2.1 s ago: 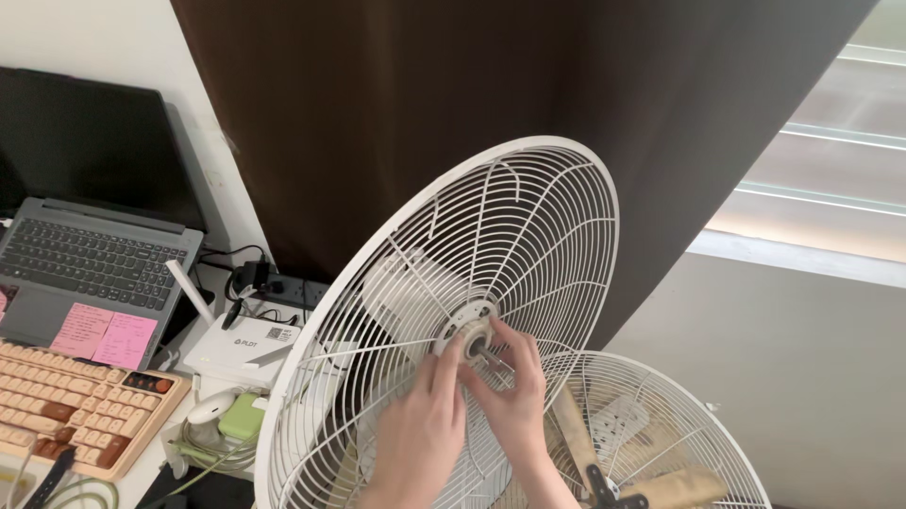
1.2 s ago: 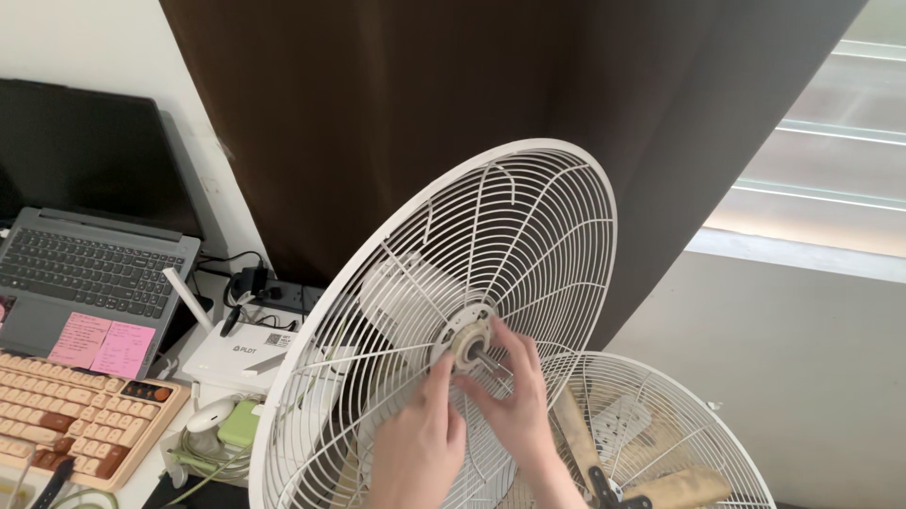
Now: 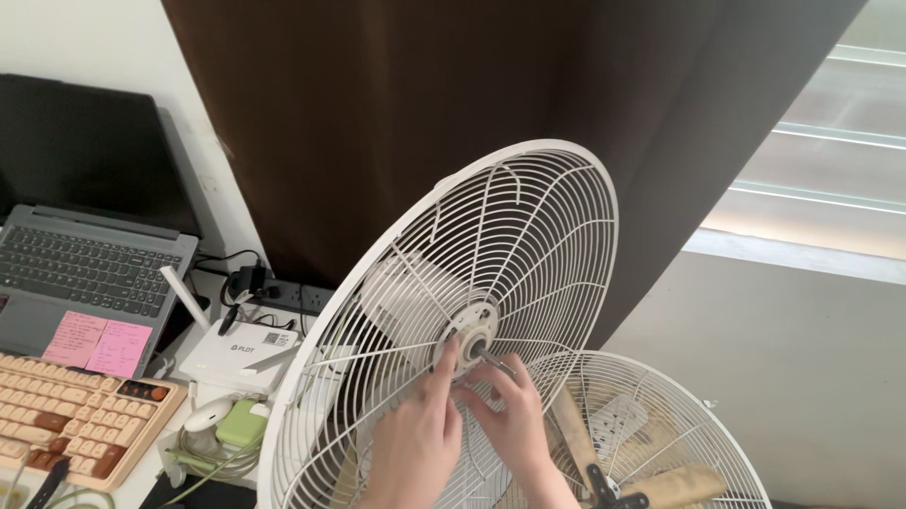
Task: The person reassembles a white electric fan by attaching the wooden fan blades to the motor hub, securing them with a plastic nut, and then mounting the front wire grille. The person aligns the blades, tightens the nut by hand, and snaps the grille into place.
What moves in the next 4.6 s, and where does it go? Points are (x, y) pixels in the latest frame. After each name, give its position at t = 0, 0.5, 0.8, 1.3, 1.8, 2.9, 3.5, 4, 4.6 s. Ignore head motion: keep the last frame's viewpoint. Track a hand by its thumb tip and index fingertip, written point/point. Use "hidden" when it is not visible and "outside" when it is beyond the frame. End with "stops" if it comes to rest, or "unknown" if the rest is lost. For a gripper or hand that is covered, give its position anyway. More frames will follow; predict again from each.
left hand: (447, 404)/(445, 335) (450, 420)/(449, 351) (457, 409)/(456, 334) (450, 419)/(448, 346) (447, 420)/(445, 346) (451, 411)/(444, 337) (449, 409)/(443, 340) (453, 410)/(444, 339) (450, 411)/(458, 321)
right hand: (459, 395)/(472, 373) (473, 367)/(493, 334) (468, 371)/(487, 349) (465, 373)/(492, 324) (467, 372)/(491, 320) (465, 371)/(493, 324) (461, 373)/(483, 321) (452, 376)/(491, 329) (449, 372)/(490, 344)

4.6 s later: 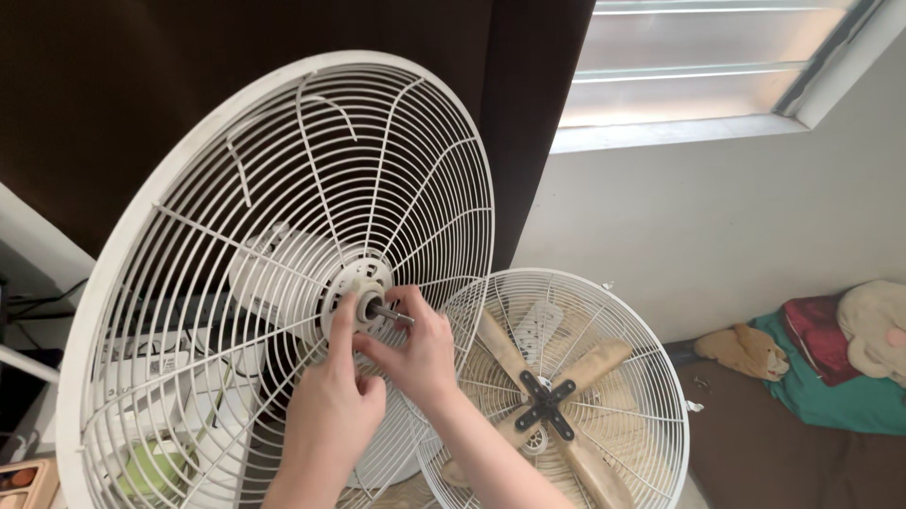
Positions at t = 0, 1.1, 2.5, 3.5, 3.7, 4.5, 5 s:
wooden four-blade fan rotor: (545, 404) (545, 404) (559, 382) (570, 379) (592, 383) (589, 347) (480, 379)
left hand: (364, 381)/(345, 288) (367, 381)/(349, 288) (515, 415)/(512, 399) (544, 424)/(537, 389) (555, 422)/(554, 389) (560, 375)/(555, 373) (476, 411)/(472, 416)
right hand: (353, 343)/(387, 301) (356, 342)/(388, 314) (561, 409)/(578, 384) (583, 400)/(586, 373) (623, 403)/(616, 380) (593, 377)/(559, 334) (498, 369)/(504, 349)

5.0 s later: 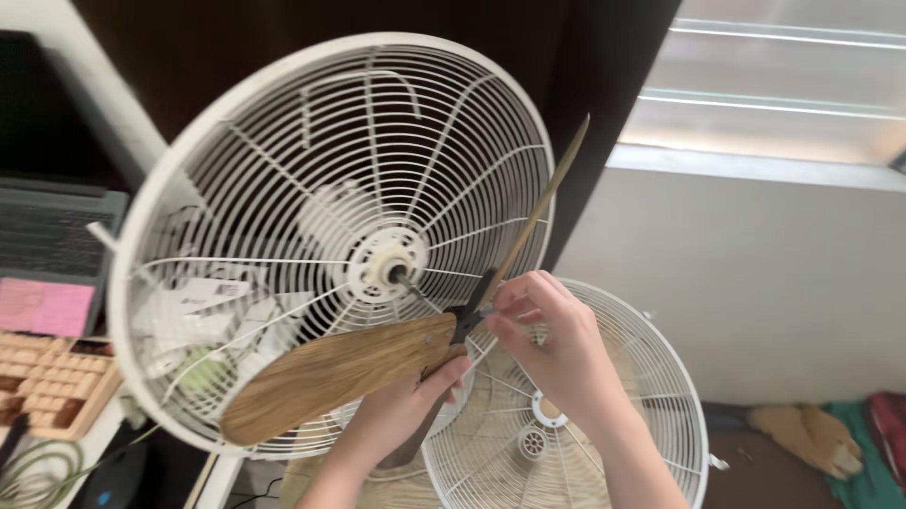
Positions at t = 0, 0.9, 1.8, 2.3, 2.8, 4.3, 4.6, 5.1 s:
wooden four-blade fan rotor: (467, 318) (435, 323) (423, 303) (417, 301) (411, 287) (435, 302) stops
left hand: (465, 360)/(463, 368) (427, 369)/(431, 356) (404, 341)/(401, 336) (406, 333)/(402, 331) (397, 316)/(385, 315) (427, 334)/(406, 331) (423, 331)/(398, 327) (419, 316)/(397, 314)
right hand: (490, 320)/(500, 303) (454, 334)/(455, 317) (442, 324)/(448, 318) (438, 327)/(447, 324) (426, 314)/(434, 312) (445, 329)/(444, 325) (443, 331)/(443, 331) (441, 324)/(445, 325)

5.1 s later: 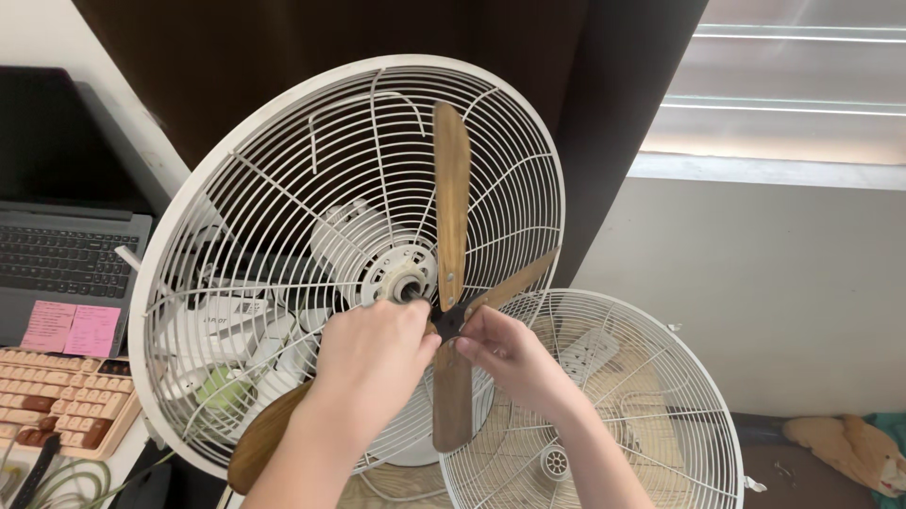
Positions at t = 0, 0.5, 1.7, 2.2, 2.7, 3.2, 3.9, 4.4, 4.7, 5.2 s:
left hand: (436, 339)/(413, 337) (438, 340)/(420, 326) (346, 249)/(372, 212) (346, 208)/(375, 162) (360, 104)/(380, 46) (365, 113)/(384, 65) (369, 108)/(386, 72) (366, 107)/(386, 62) stops

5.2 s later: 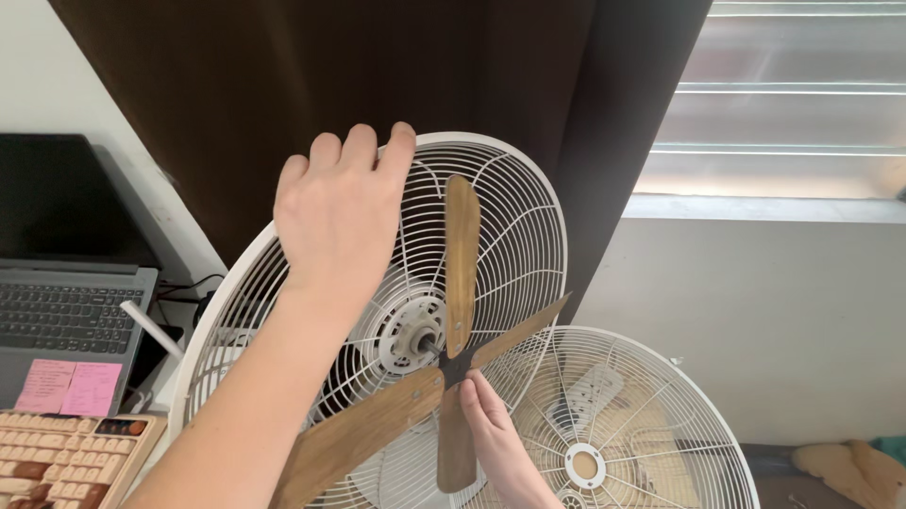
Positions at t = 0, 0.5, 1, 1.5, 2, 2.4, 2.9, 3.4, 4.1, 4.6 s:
wooden four-blade fan rotor: (454, 366) (449, 369) (448, 357) (440, 351) (443, 355) (443, 356) (442, 348) stops
white plastic blade cap nut: (571, 502) (571, 502) (571, 502) (571, 502) (571, 502) (571, 502) (571, 502) (571, 502) (589, 477) (600, 462)
left hand: (375, 166)/(392, 128) (367, 178)/(388, 126) (357, 192)/(384, 117) (362, 191)/(389, 124) (358, 199)/(389, 126) (368, 202)/(385, 122) (415, 297)/(471, 240) (562, 458)/(599, 418) (585, 502)/(595, 456) (602, 480)/(595, 443)
right hand: (467, 386)/(454, 375) (458, 380)/(445, 373) (456, 370)/(444, 370) (451, 364)/(448, 356) (452, 367)/(445, 358) (469, 375)/(461, 368) (480, 389)/(474, 373) (576, 441)/(572, 421) (624, 495)/(625, 475) (626, 487)/(626, 459)

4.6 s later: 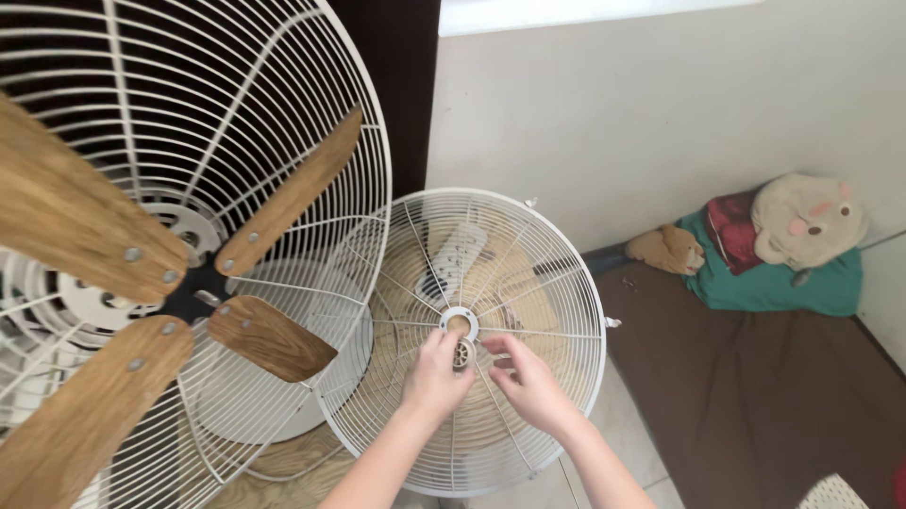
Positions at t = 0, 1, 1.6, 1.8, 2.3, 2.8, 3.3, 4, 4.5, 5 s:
wooden four-blade fan rotor: (198, 291) (198, 291) (193, 312) (193, 314) (194, 317) (194, 316) (188, 321) (192, 318) stops
white plastic blade cap nut: (463, 353) (250, 367) (173, 346) (157, 354) (182, 342) (154, 356) (121, 368) (164, 350) (174, 339) (151, 344)
left hand: (468, 369)/(458, 335) (236, 428)/(256, 407) (95, 423)/(178, 391) (99, 423)/(180, 388) (103, 424)/(178, 389) (110, 422)/(172, 387) (107, 418)/(176, 385) (102, 417)/(177, 379) (100, 415)/(181, 379) (106, 411)/(181, 377)
right hand: (488, 371)/(486, 343) (241, 421)/(240, 344) (184, 382)/(152, 348) (163, 394)/(139, 351) (144, 336)/(224, 356) (170, 393)/(124, 378) (118, 446)/(63, 423) (165, 420)/(174, 405) (202, 366)/(204, 323) (152, 406)/(154, 370)

